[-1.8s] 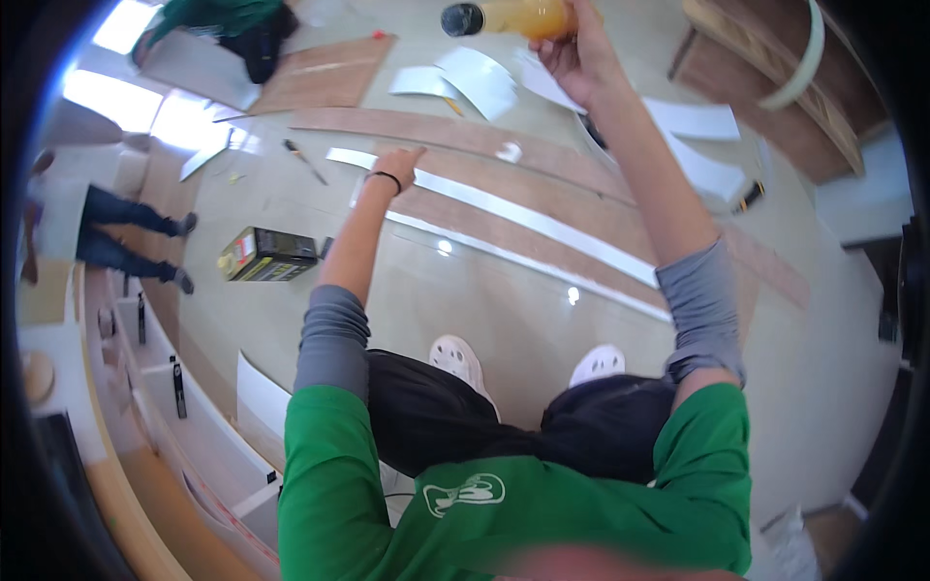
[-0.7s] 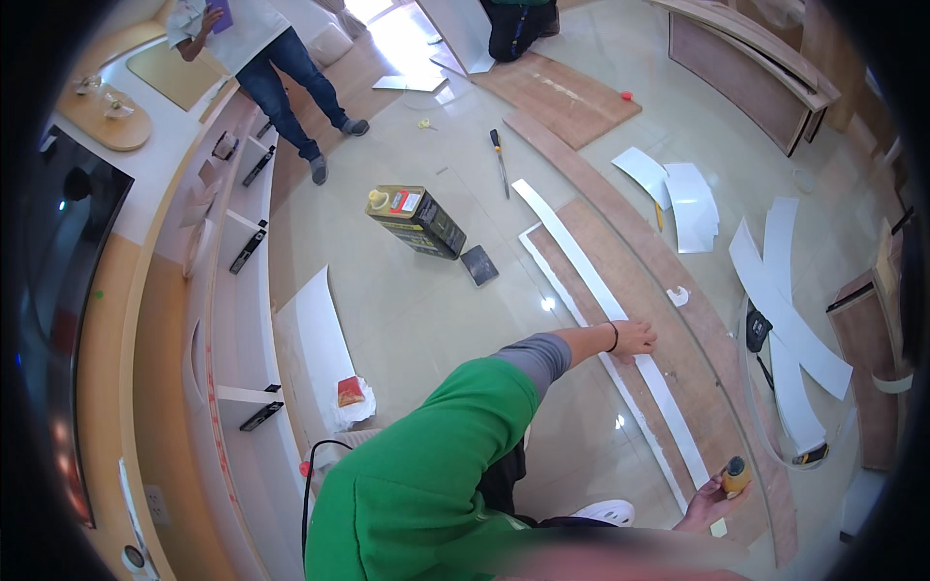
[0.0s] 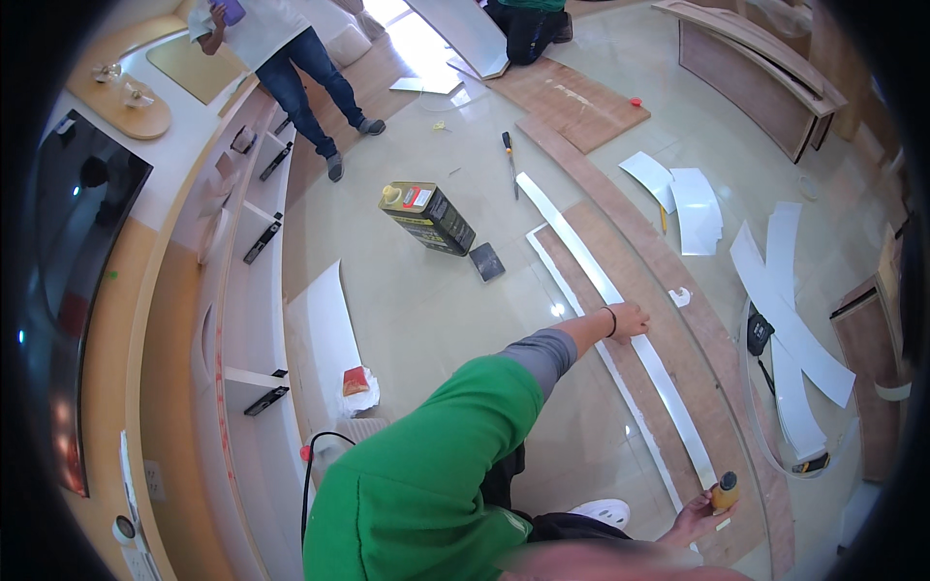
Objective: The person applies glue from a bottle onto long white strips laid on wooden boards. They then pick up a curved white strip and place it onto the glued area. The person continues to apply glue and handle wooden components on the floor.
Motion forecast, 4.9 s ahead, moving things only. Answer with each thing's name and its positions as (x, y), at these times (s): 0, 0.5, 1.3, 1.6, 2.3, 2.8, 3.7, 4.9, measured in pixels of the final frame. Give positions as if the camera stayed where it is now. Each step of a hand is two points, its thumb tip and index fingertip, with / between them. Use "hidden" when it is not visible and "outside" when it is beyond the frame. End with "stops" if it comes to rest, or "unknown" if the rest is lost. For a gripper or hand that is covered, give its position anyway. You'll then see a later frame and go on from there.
yellow glue bottle with black cap: (725, 494) (726, 490) (755, 502) (763, 501) (742, 494) (746, 481) (731, 466) (738, 479)
long narrow white strip: (619, 308) (619, 309) (642, 331) (662, 365) (657, 362) (650, 352) (637, 330) (646, 344)
left hand: (623, 343)/(637, 328) (628, 331)/(642, 322) (664, 417)/(681, 406) (660, 414)/(679, 403) (651, 411)/(676, 407) (662, 340)/(669, 336) (623, 346)/(648, 341) (622, 347)/(647, 342)
right hand: (737, 501)/(726, 485) (739, 505)/(728, 489) (761, 523)/(758, 510) (777, 526)/(774, 518) (760, 492)/(761, 509) (764, 481)/(763, 486) (732, 453)/(753, 476) (741, 465)/(757, 493)

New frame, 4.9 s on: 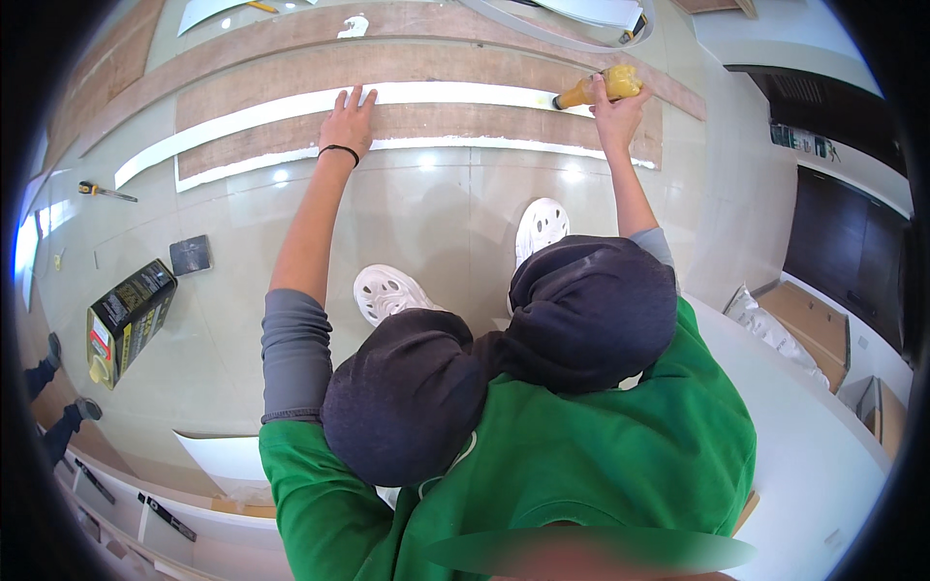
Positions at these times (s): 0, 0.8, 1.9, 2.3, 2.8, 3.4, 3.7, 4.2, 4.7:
yellow glue bottle with black cap: (602, 87) (560, 85) (600, 100) (579, 83) (551, 85) (557, 78) (496, 68) (498, 69) (519, 77)
long narrow white strip: (375, 93) (375, 94) (369, 100) (357, 96) (352, 100) stops
right hand: (594, 76)/(631, 82) (555, 77)/(593, 80) (599, 86)/(634, 100) (569, 72)/(610, 81) (541, 74)/(580, 74) (533, 75)/(577, 62) (484, 74)/(529, 50) (482, 74)/(528, 51) (497, 82)/(539, 56)

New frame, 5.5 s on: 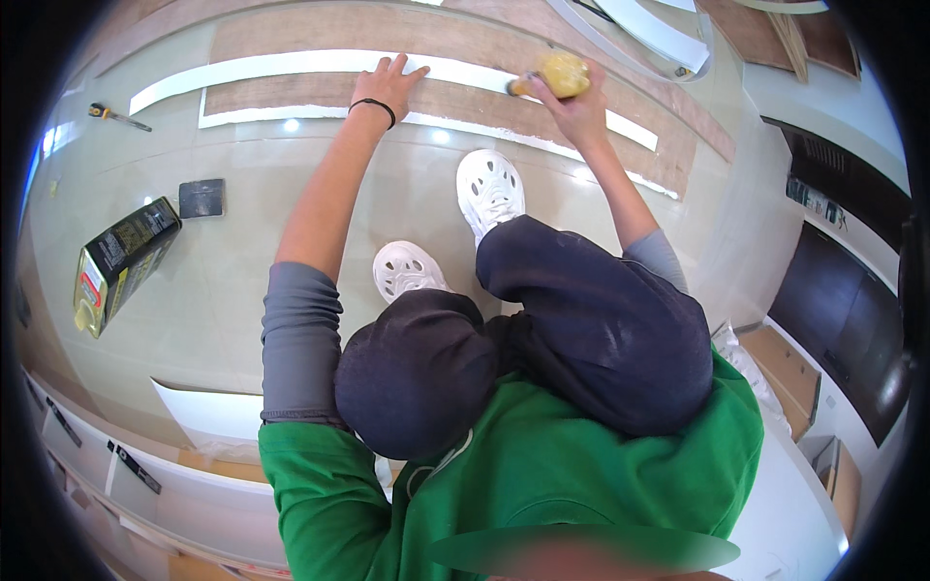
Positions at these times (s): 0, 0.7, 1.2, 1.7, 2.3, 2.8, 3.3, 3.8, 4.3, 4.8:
yellow glue bottle with black cap: (555, 77) (527, 54) (559, 58) (566, 78) (571, 87) (591, 98) (559, 62) (606, 98) (496, 37) (646, 115)
long narrow white strip: (401, 64) (398, 64) (397, 62) (395, 61) (396, 62) (397, 61) (395, 62) (405, 66) (411, 63) (425, 76)
left hand: (394, 96)/(425, 67) (376, 91)/(407, 69) (372, 100)/(403, 70) (372, 101)/(400, 72) (368, 94)/(398, 70) (369, 94)/(399, 71) (368, 100)/(398, 73) (362, 102)/(397, 74) (337, 98)/(361, 70) (332, 102)/(359, 73)
right hand: (537, 86)/(581, 63) (508, 66)/(553, 36) (549, 50)/(587, 40) (541, 80)/(583, 54) (548, 91)/(588, 63) (569, 101)/(606, 78) (543, 71)/(578, 49) (592, 97)/(629, 86) (482, 51)/(523, 19) (634, 111)/(665, 104)

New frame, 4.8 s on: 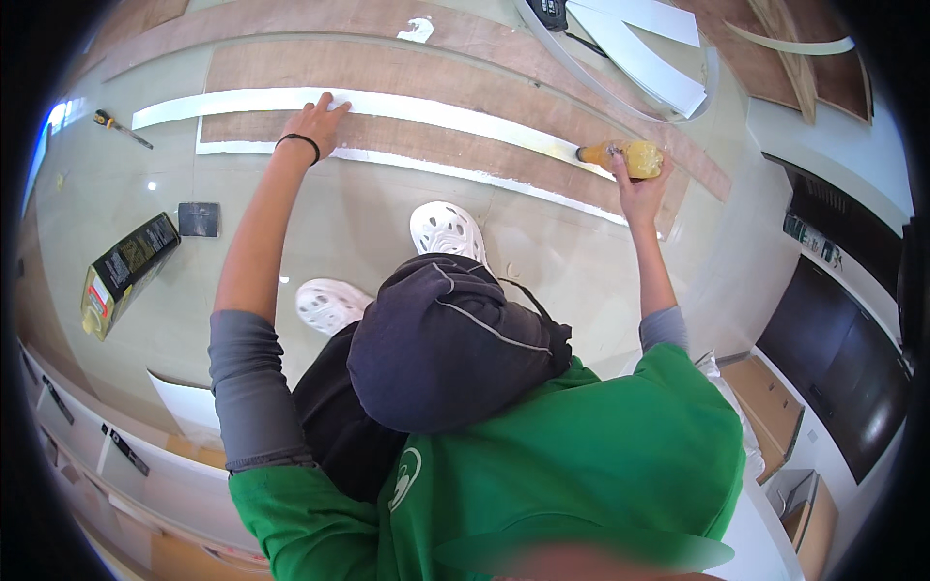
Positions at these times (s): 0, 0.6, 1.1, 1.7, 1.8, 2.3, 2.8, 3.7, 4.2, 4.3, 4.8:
yellow glue bottle with black cap: (628, 158) (520, 117) (386, 79) (413, 78) (396, 77) (479, 107) (451, 101) (508, 116) (484, 110) (514, 117) (456, 77)
long narrow white strip: (410, 109) (386, 99) (351, 91) (360, 91) (354, 93) (371, 95) (373, 95) (383, 96) stops
left hand: (319, 133)/(346, 103) (300, 129)/(326, 97) (302, 131)/(316, 95) (308, 127)/(318, 94) (308, 126)/(315, 98) (307, 125)/(313, 100) (307, 125)/(313, 101) (309, 120)/(311, 100) (305, 123)/(312, 100) stops
right hand: (615, 155)/(650, 147) (502, 125)/(550, 100) (375, 103)/(393, 51) (392, 99)/(415, 47) (381, 99)/(402, 46) (462, 123)/(482, 74) (435, 118)/(449, 69) (494, 130)/(510, 88) (472, 126)/(490, 77) (501, 133)/(523, 88) (442, 95)/(464, 51)

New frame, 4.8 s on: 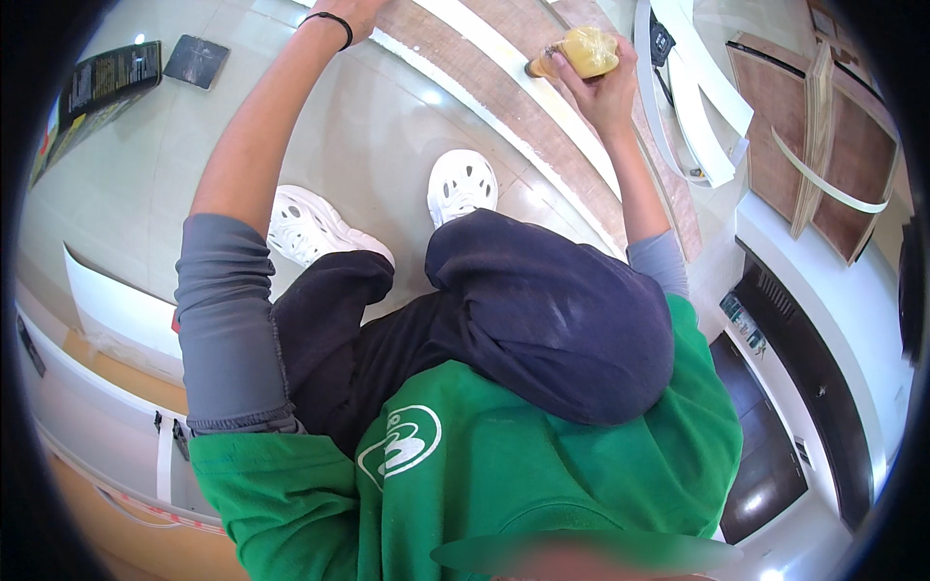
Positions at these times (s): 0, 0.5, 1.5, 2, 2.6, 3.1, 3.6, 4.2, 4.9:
yellow glue bottle with black cap: (580, 55) (591, 78) (622, 149) (554, 55) (615, 120) (611, 81) (649, 235) (648, 233) (633, 193)
long narrow white strip: (472, 28) (472, 27) (477, 33) (472, 28) (467, 31) (463, 29) (466, 56) (488, 59) (486, 56)
left hand: (371, 9)/outside (373, 9)/outside (363, 11)/outside (364, 10)/outside (365, 11)/outside outside (369, 1)/outside (396, 6)/(445, 8) (397, 7)/(446, 9)
right hand: (553, 62)/(605, 40) (564, 82)/(615, 61) (604, 148)/(649, 142) (532, 67)/(588, 45) (595, 120)/(643, 113) (638, 86)/(653, 87) (664, 256)/(656, 248) (668, 238)/(671, 266) (651, 195)/(659, 223)

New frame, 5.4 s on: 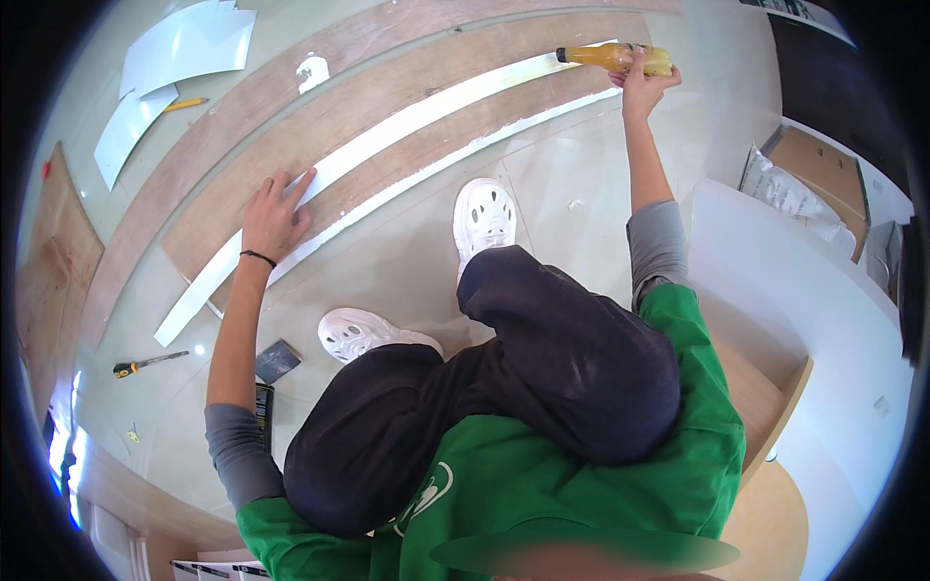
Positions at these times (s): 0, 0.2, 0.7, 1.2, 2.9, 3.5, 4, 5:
yellow glue bottle with black cap: (619, 58) (611, 61) (544, 73) (536, 84) (625, 62) (578, 77) (562, 77) (502, 86)
long narrow white strip: (371, 142) (372, 141) (361, 147) (345, 158) (376, 146) (375, 140) (364, 150) (337, 167)
left hand: (296, 209)/(310, 170) (295, 211)/(307, 172) (297, 209)/(295, 183) (301, 204)/(298, 180) (376, 161)/(377, 141) (379, 157)/(380, 136) (331, 194)/(325, 180) (325, 196)/(322, 181)
right hand: (636, 49)/(664, 62) (628, 51)/(657, 63) (559, 63)/(597, 63) (548, 76)/(588, 73) (646, 51)/(673, 57) (591, 67)/(629, 74) (565, 67)/(596, 71) (512, 73)/(536, 66)

